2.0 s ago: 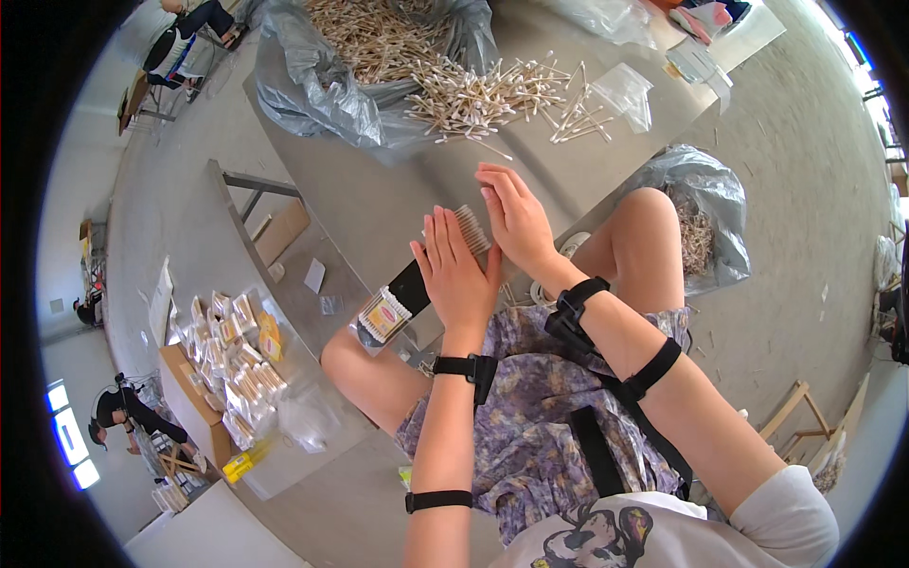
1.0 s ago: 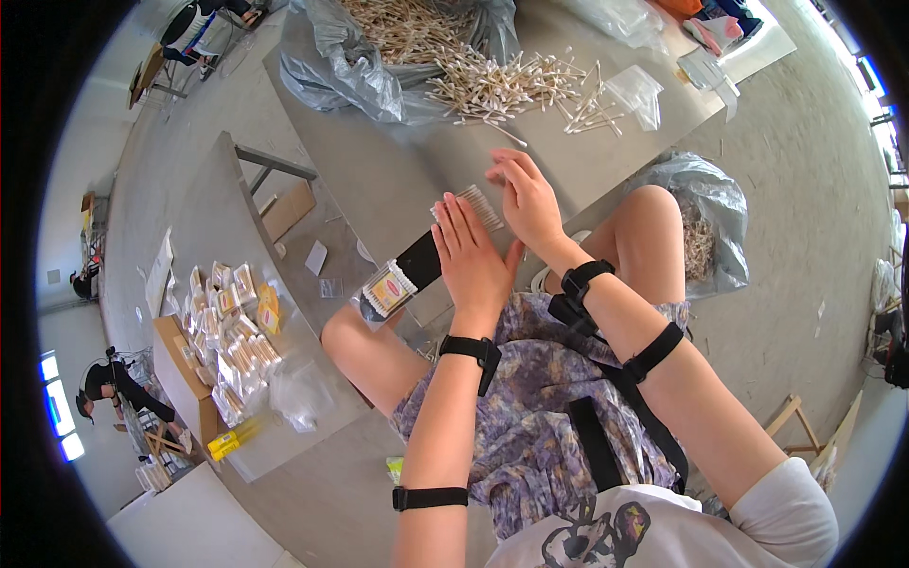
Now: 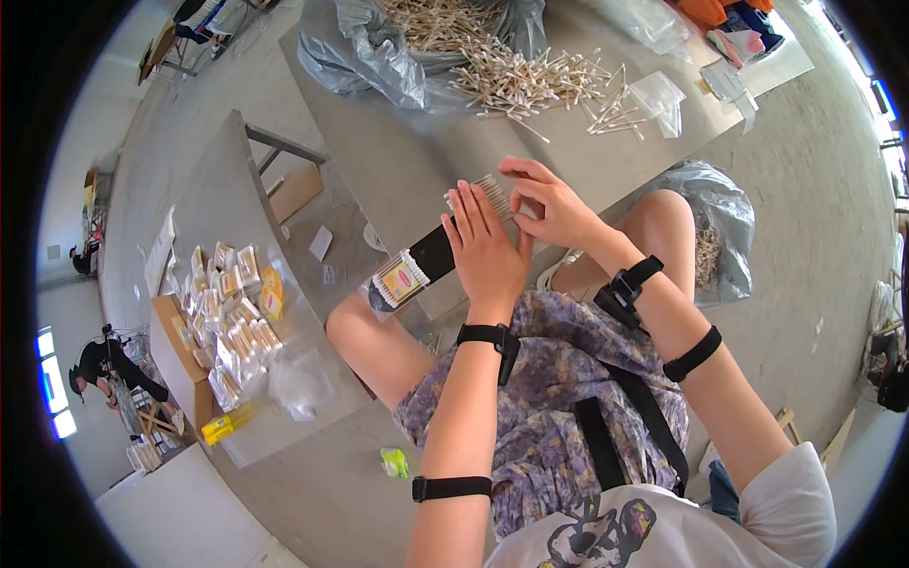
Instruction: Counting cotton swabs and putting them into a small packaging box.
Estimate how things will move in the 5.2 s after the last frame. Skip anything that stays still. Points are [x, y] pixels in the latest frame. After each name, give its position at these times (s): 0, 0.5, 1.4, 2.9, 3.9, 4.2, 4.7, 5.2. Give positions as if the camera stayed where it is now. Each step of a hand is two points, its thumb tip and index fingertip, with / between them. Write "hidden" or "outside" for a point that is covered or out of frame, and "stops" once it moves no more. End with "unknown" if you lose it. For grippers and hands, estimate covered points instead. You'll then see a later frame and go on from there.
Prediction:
right hand: [519, 215]/[521, 207] [513, 209]/[519, 205] [522, 190]/[520, 199] [524, 185]/[516, 193] [520, 184]/[511, 190] unknown

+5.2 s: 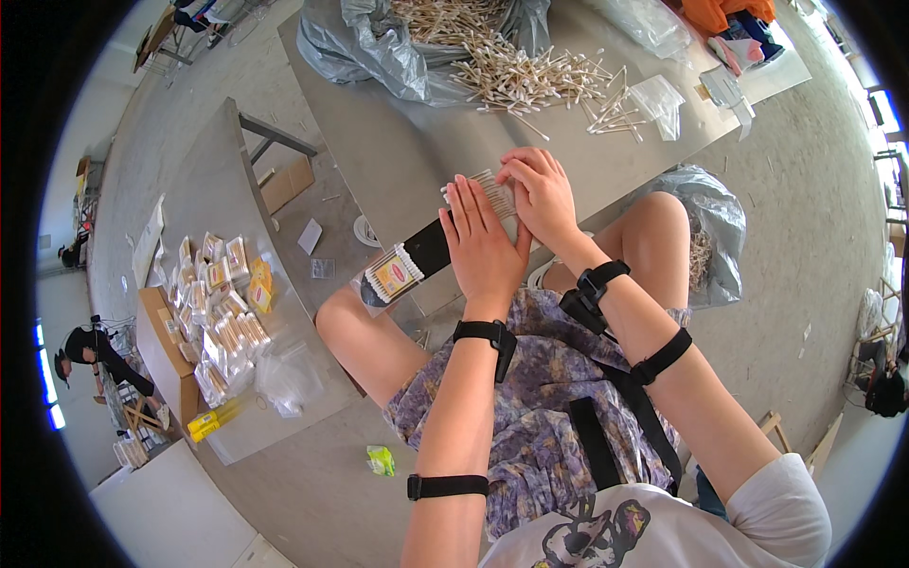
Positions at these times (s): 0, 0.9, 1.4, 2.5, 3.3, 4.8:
row of cotton swabs: hidden [486, 196] hidden [446, 246] [451, 248] [428, 255]
small clear swab package with yellow label: [392, 274] [392, 274] [392, 274] [392, 274] [392, 274] [415, 268]
right hand: [516, 179]/[503, 180] [514, 180]/[497, 176] [518, 173]/[504, 150] [440, 215]/[420, 182] [438, 216]/[422, 180] [423, 214]/[407, 181]

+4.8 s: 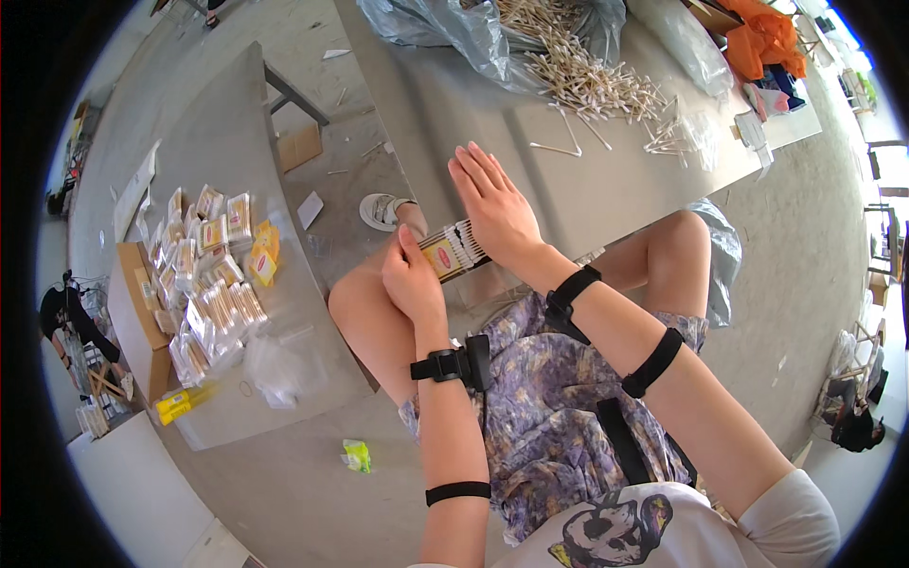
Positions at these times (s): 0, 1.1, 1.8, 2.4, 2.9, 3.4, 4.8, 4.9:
bunch of cotton swabs: [668, 138] [668, 138] [668, 138] [668, 138] [668, 138] [631, 138] [555, 187] [556, 188]
left hand: [404, 226]/[413, 242] [378, 233]/[402, 245] [389, 249]/[377, 236] [513, 209]/[511, 172] [513, 212]/[515, 197] [526, 216]/[523, 207] [522, 204]/[521, 193] [522, 204]/[521, 193]
right hand: [467, 199]/[456, 161] [486, 193]/[471, 170] [562, 178]/[562, 144] [538, 200]/[528, 184] [664, 155]/[658, 121] [630, 148]/[626, 140] [588, 170]/[580, 165] [596, 162]/[588, 159]

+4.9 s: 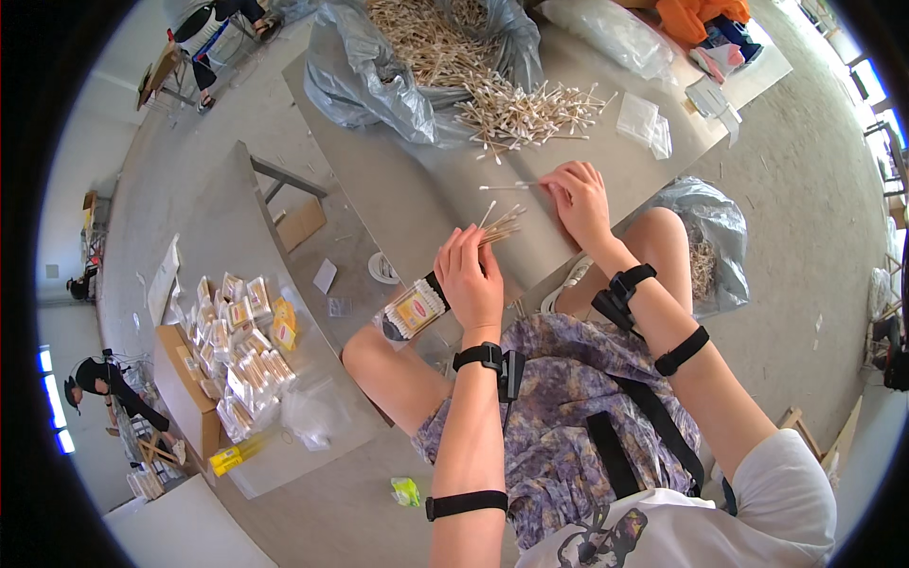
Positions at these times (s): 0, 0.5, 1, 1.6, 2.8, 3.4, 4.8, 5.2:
bunch of cotton swabs: [497, 227] [501, 230] [501, 232] [495, 217] [499, 228] [494, 210] [497, 244] [488, 248]
left hand: [486, 244]/[482, 235] [491, 247]/[487, 236] [491, 249]/[474, 225] [516, 234]/[464, 199] [474, 238]/[481, 213] [518, 235]/[473, 191] [418, 221]/[392, 207] [411, 189]/[403, 174]
right hand: [548, 185]/[540, 185] [515, 180]/[500, 181] [535, 212]/[521, 200] [529, 214]/[520, 197] [523, 218]/[519, 202] [530, 210]/[522, 197] [530, 197]/[525, 176] [507, 217]/[502, 203]

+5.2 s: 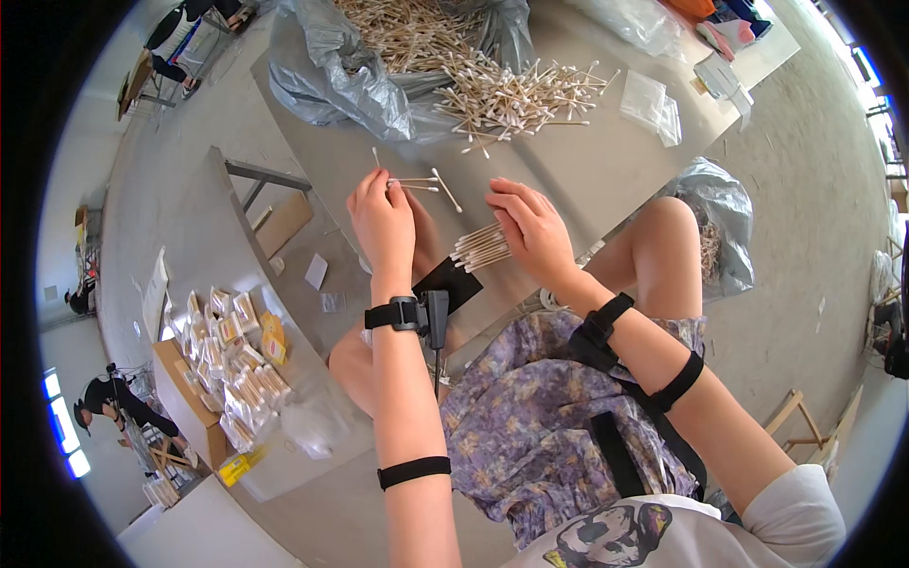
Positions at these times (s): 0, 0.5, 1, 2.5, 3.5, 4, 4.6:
bunch of cotton swabs: [480, 248] [481, 247] [487, 244] [501, 246] [498, 252] [499, 242] [501, 232]
left hand: [393, 185]/[384, 168] [418, 201]/[412, 197] [460, 189]/[450, 178] [492, 252]/[447, 224] [439, 261]/[436, 224] unknown
right hand: [500, 213]/[493, 198] [499, 214]/[495, 199] [497, 212]/[495, 197] [552, 191]/[536, 178] [528, 214]/[512, 190] [534, 181]/[507, 165] [534, 201]/[525, 184]

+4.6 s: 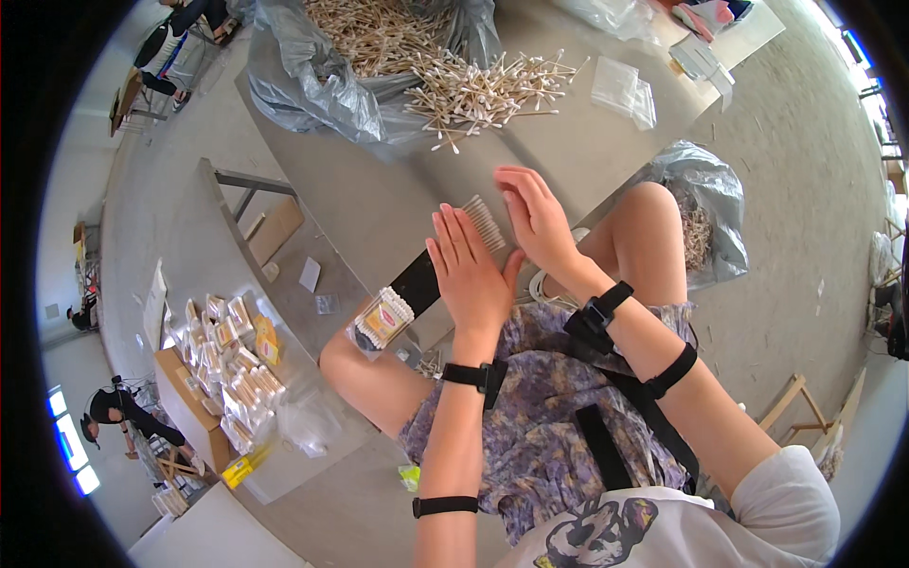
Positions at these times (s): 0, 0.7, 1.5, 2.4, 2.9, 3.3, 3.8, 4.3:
right hand: [507, 194]/[497, 177] [502, 203]/[500, 206] [503, 211]/[507, 220] [506, 205]/[501, 212] [507, 203]/[502, 209] [504, 199]/[498, 203] [505, 211]/[508, 219] [505, 207]/[504, 214]

